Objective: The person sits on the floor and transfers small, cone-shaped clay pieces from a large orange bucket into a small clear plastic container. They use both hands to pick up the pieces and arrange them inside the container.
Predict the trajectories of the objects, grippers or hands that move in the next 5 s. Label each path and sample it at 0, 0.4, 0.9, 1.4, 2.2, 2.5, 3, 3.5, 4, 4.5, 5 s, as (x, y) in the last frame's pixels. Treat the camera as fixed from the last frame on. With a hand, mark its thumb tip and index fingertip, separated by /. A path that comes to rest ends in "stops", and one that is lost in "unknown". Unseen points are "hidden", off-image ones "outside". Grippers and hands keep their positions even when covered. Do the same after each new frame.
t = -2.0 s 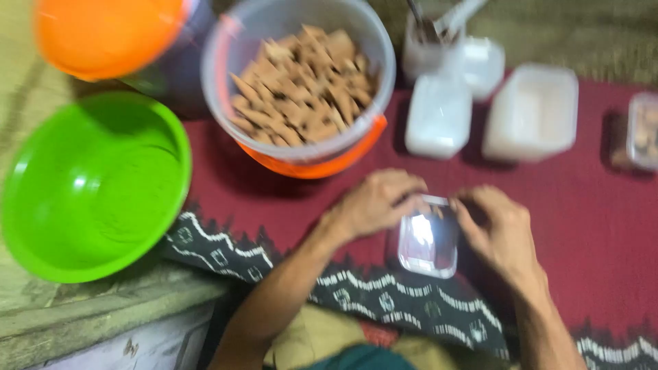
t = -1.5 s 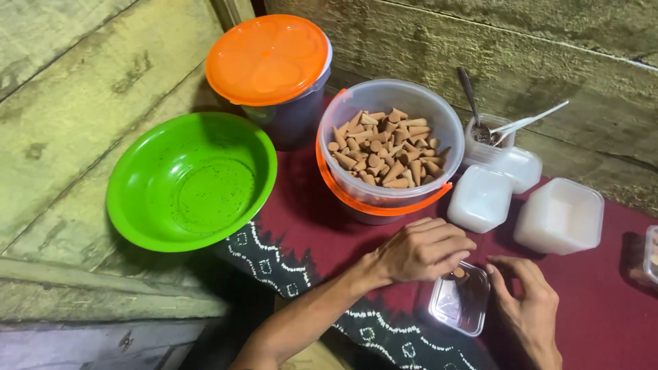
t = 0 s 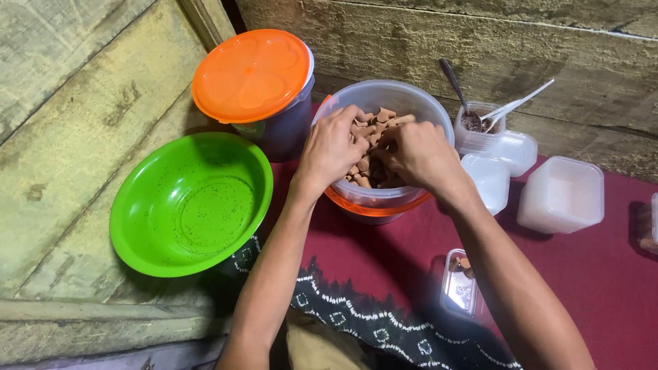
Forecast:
tan clay cone: hidden hidden hidden (489, 163) (510, 251) (503, 258) (531, 256) (512, 265) (508, 264) (509, 263) (498, 266)
tan clay cone: hidden hidden (355, 138) (428, 233) (476, 238) (472, 240) (470, 238) (471, 244) (474, 249) (476, 252) (467, 250)
left hand: (360, 136)/(364, 120) (374, 140)/(369, 130) (375, 142)/(376, 129) (427, 232)/(433, 234) (475, 242)/(480, 235) (471, 245)/(479, 233) (470, 240)/(475, 229) (467, 246)/(476, 236) (476, 254)/(481, 242) (479, 256)/(484, 247) (469, 254)/(476, 245)
right hand: (379, 151)/(381, 148) (397, 131)/(393, 118) (400, 124)/(394, 114) (500, 168)/(505, 155) (516, 254)/(519, 245) (508, 260)/(510, 254) (541, 257)/(542, 255) (524, 257)/(527, 263) (518, 258)/(521, 263) (519, 258)/(522, 262) (502, 267)/(505, 262)

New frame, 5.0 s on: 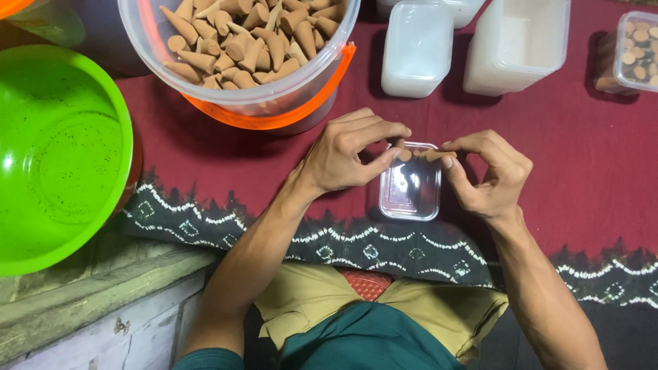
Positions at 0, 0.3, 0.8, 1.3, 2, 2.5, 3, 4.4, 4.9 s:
tan clay cone: (438, 155) (434, 160) (427, 164) (431, 157) (434, 161) (423, 172) stops
tan clay cone: (399, 145) (406, 153) (406, 154) (403, 153) (405, 149) (409, 158) (412, 165) stops
left hand: (402, 150)/(410, 136) (410, 162)/(418, 146) (402, 157)/(409, 150) (401, 153)/(406, 147) (401, 144)/(398, 146) (403, 155)/(411, 151) (410, 164)/(416, 158) (406, 163)/(414, 162) (407, 167)/(413, 163)
right hand: (442, 155)/(447, 148) (443, 158)/(444, 149) (436, 165)/(438, 158) (440, 156)/(441, 151) (441, 155)/(447, 155) (428, 170)/(432, 168) (431, 172)/(431, 166) (432, 182)/(425, 169) (428, 180)/(426, 168)

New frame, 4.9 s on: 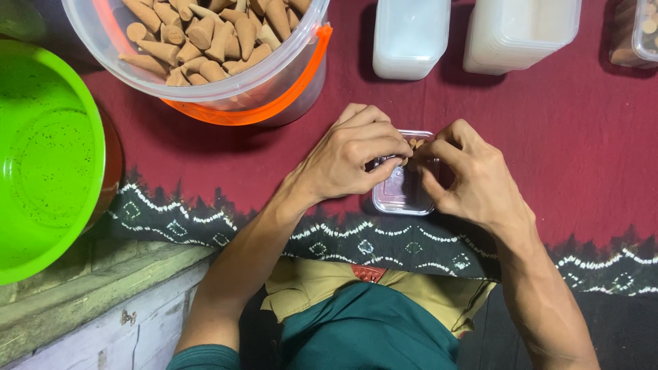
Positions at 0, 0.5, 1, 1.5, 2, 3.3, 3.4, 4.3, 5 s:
left hand: (399, 159)/(406, 155) (402, 160)/(408, 156) (404, 161)/(409, 157) (405, 161)/(408, 159) (406, 163)/(409, 161) (400, 157)/(416, 139) (401, 161)/(419, 140) (408, 155)/(424, 140) (404, 148)/(416, 142)
right hand: (424, 170)/(422, 158) (419, 175)/(432, 131) (416, 173)/(419, 127) stops

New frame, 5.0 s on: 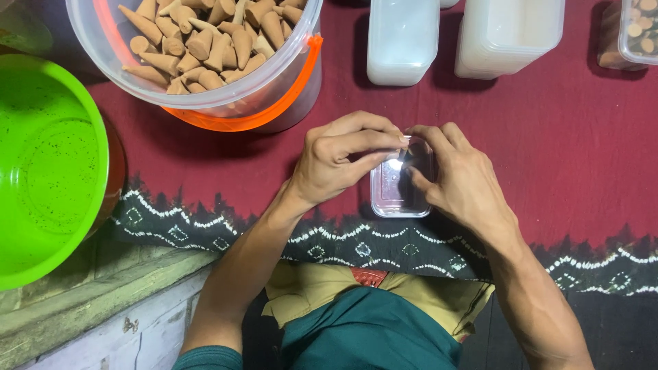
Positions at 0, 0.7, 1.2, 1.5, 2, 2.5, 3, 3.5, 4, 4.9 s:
left hand: (396, 150)/(407, 144) (407, 167)/(411, 160) (404, 168)/(405, 168) (405, 167)/(403, 168) (403, 166)/(402, 165) (403, 166)/(401, 163) (403, 166)/(401, 164) (398, 164)/(402, 160) stops

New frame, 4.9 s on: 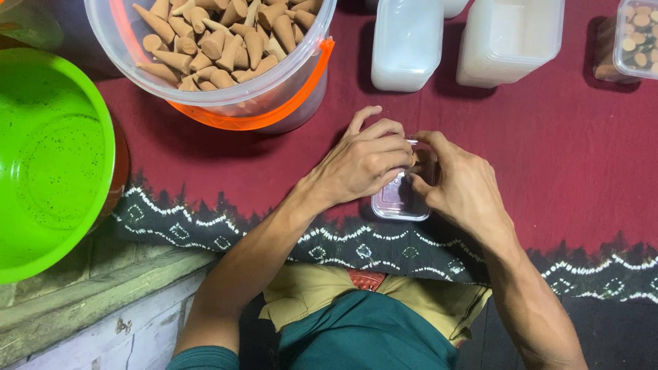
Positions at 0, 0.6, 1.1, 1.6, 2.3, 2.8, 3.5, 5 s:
left hand: (403, 167)/(407, 165) (403, 166)/(408, 164) (401, 154)/(403, 148) (399, 143)/(400, 134) (317, 146)/(326, 128) outside (206, 7)/(217, 7) outside
right hand: (414, 182)/(416, 138) (414, 179)/(416, 135) (416, 174)/(422, 134) (423, 150)/(433, 123) (430, 143)/(431, 127) (259, 4)/outside (262, 28)/(258, 24) outside

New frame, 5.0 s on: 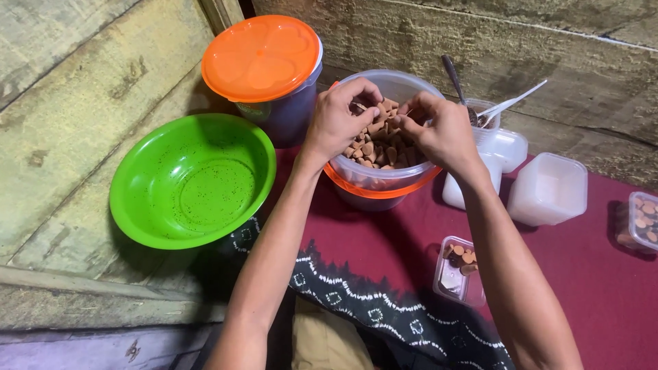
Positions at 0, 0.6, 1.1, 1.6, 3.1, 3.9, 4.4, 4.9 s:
tan clay cone: hidden hidden hidden hidden hidden (429, 146) (506, 238) (492, 248)
tan clay cone: hidden hidden hidden (358, 106) (351, 101) (370, 94) (472, 242) (464, 250)
left hand: (377, 109)/(380, 98) (372, 116)/(376, 106) (371, 112)/(376, 101) (372, 111)/(375, 100) (364, 102)/(369, 91) (373, 98)/(376, 84) (472, 247)/(478, 235) (466, 250)/(468, 246)
right hand: (400, 119)/(401, 113) (390, 140)/(392, 131) (392, 131)/(392, 119) (383, 148)/(385, 142) (387, 133)/(382, 126) (437, 147)/(437, 135) (514, 243)/(514, 230) (500, 251)/(501, 243)

